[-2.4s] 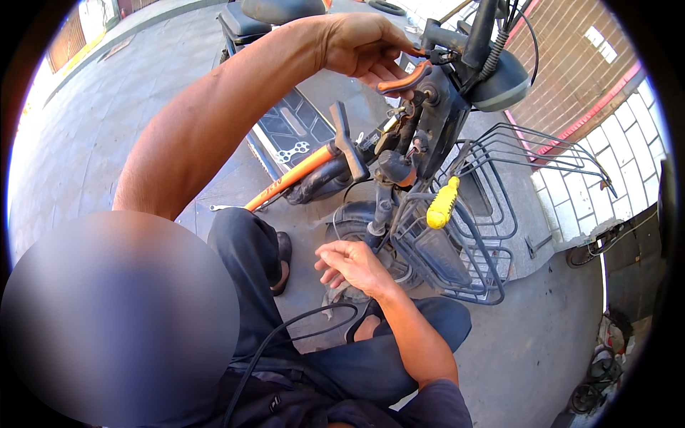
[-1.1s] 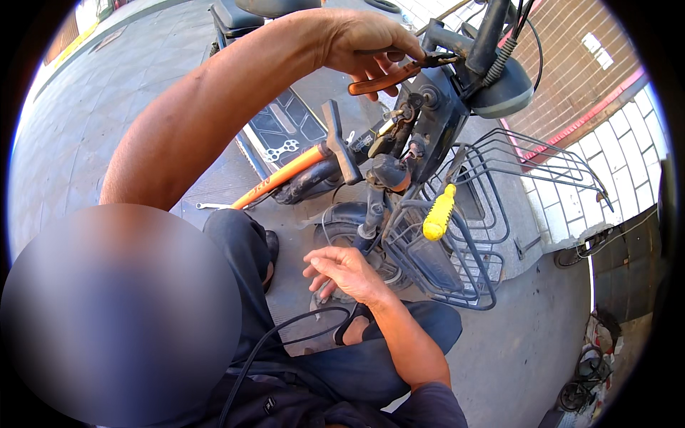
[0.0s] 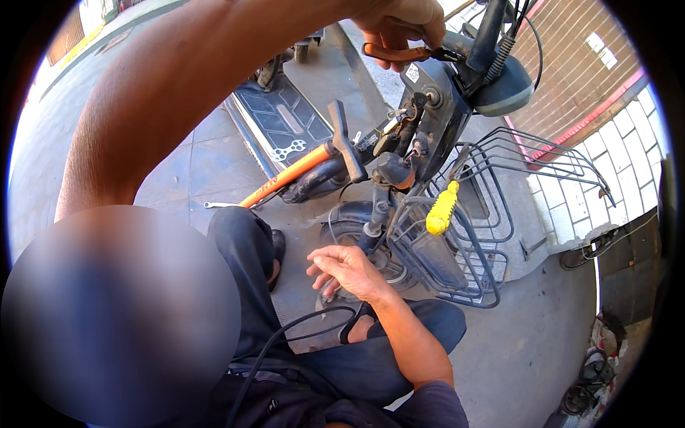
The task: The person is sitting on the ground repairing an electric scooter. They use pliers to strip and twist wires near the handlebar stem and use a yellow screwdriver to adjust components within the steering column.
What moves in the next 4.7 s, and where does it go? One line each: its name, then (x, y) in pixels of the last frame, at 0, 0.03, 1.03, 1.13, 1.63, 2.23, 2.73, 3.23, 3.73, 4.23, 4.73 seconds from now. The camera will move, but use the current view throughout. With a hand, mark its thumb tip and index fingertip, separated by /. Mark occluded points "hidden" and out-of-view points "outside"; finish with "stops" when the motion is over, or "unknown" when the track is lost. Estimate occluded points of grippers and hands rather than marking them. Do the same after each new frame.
orange-handled pliers: (417, 50) (418, 50) (422, 48) (425, 51) (416, 46) (410, 42) (411, 54) (413, 58) (414, 58) (407, 61) (439, 60)
left hand: (434, 46)/(413, 60) (435, 45)/(415, 58) (442, 42)/(428, 40) (445, 43)/(430, 41) (432, 37)/(416, 29) (430, 30)/(414, 34) (425, 41)/(410, 56) (422, 41)/(409, 59) (430, 43)/(409, 61) (416, 49)/(392, 64) (425, 66)/(402, 70)

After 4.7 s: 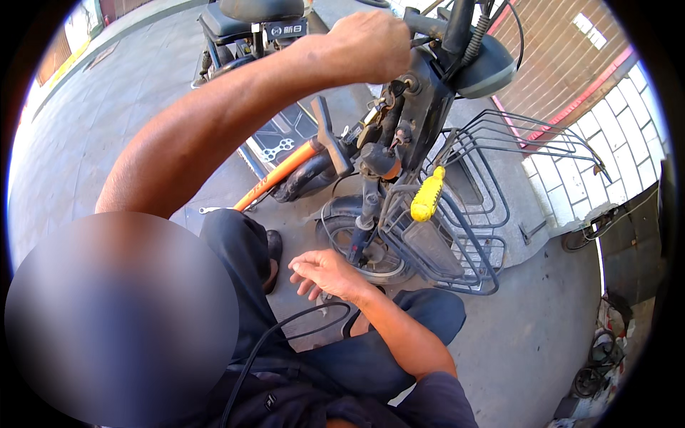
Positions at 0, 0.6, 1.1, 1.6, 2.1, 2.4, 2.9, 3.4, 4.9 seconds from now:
orange-handled pliers: (413, 44) (393, 51) (401, 55) (402, 67) (392, 82) (398, 69) (400, 67) (392, 66) (401, 70)
left hand: (399, 51)/(377, 59) (384, 64)/(358, 74) (374, 79)/(371, 59) (398, 88)/(377, 84) (394, 70)/(386, 83) (400, 55)/(381, 78) (400, 55)/(376, 82) (398, 45)/(391, 70) (395, 55)/(370, 86)
right hand: (297, 267)/(292, 269) (301, 261)/(296, 265) (299, 263)/(294, 266) (299, 261)/(295, 264) (398, 126)/(366, 123) (401, 82)/(371, 90) (402, 78)/(386, 97) (410, 50)/(385, 63) (410, 74)/(380, 85)

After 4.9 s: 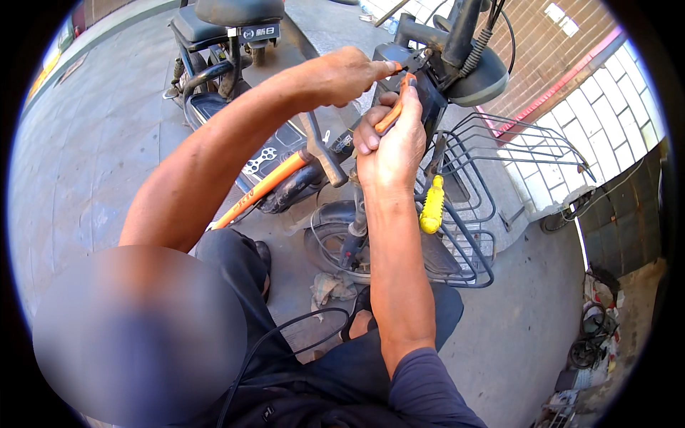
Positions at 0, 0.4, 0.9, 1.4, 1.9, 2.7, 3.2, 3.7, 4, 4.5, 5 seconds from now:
orange-handled pliers: (404, 83) (405, 82) (406, 82) (410, 81) (414, 85) (418, 85) (419, 81) (421, 88) (418, 85) (419, 90) (413, 83)
left hand: (397, 67)/(370, 98) (396, 70)/(378, 92) (393, 72)/(385, 83) (398, 68)/(386, 90) (399, 79)/(402, 67) (407, 73)/(396, 83) (411, 69)/(398, 78) (410, 81)/(400, 78) (411, 68)/(393, 98) (402, 79)/(404, 71) (402, 69)/(394, 109)
right hand: (415, 89)/(383, 98) (415, 88)/(387, 98) (416, 87)/(389, 98) (422, 80)/(396, 92) (428, 91)/(404, 97) (434, 85)/(408, 91) (434, 84)/(411, 83) (435, 93)/(412, 89) (434, 84)/(408, 89) (431, 95)/(406, 98) (431, 76)/(407, 90)

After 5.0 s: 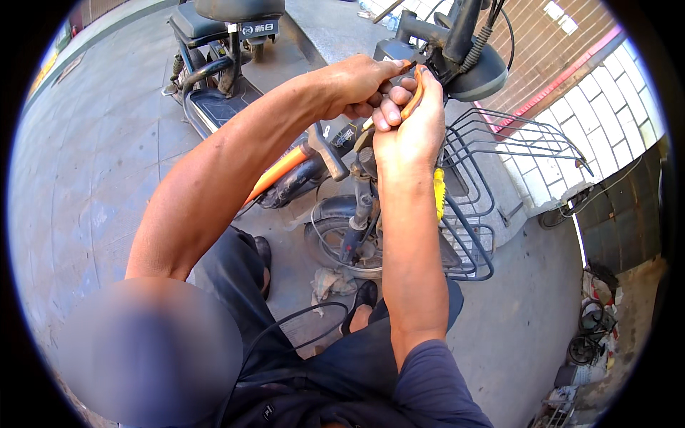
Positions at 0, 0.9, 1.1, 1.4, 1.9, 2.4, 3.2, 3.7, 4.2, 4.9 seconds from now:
orange-handled pliers: (415, 77) (418, 80) (421, 83) (425, 86) (423, 85) (415, 82) (319, 179) (270, 199) (285, 207) (308, 215)
left hand: (404, 64)/(396, 102) (409, 72)/(394, 98) (402, 99)/(389, 90) (405, 80)/(395, 91) (413, 70)/(398, 75) (410, 72)/(395, 80) (298, 185)/(303, 209) (253, 209)/(264, 232) (268, 219)/(272, 244) (292, 221)/(292, 246)
right hand: (433, 71)/(409, 84) (433, 79)/(415, 89) (432, 82)/(411, 90) (430, 74)/(417, 83) (436, 90)/(409, 91) (429, 90)/(400, 93) (371, 209)/(373, 195) (538, 427)/outside (390, 340)/(370, 334) (500, 362)/(492, 363)

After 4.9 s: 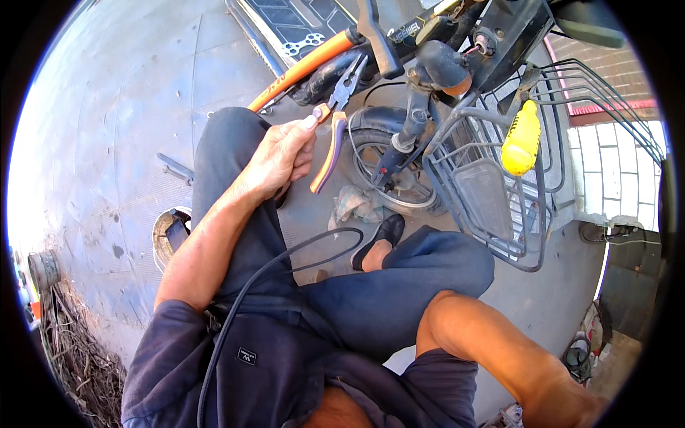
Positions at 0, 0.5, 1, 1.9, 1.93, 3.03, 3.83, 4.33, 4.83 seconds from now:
orange-handled pliers: (334, 112) (340, 119) (337, 129) (405, 212) (403, 212) (382, 208) (377, 210) stops
left hand: (309, 115)/(304, 149) (316, 123)/(307, 156) (312, 128)/(306, 167) (378, 219)/(362, 217) (373, 218)/(358, 213) (461, 70)/(442, 69) (486, 63)/(460, 77) (477, 49)/(460, 68) (474, 45)/(459, 68)

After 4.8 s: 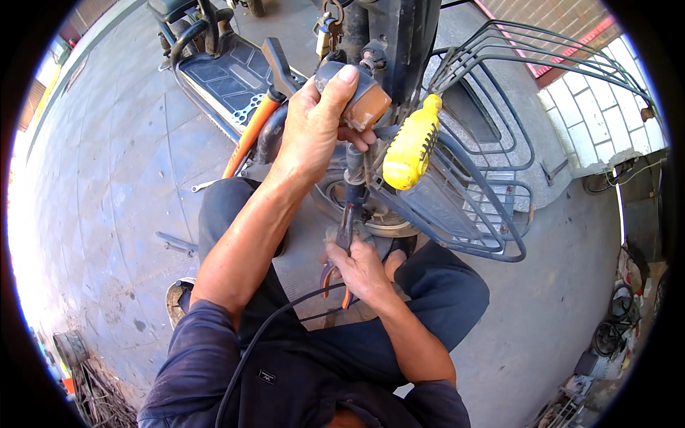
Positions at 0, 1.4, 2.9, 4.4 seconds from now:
orange-handled pliers: (342, 248) (337, 258) (492, 185) (487, 191)
left hand: (347, 69)/(358, 92) (343, 49)/(361, 88) (342, 44)/(362, 83) (335, 60)/(369, 105)
right hand: (330, 245)/(331, 248) (322, 251)/(327, 259) (477, 165)/(476, 173) (478, 168)/(475, 162)

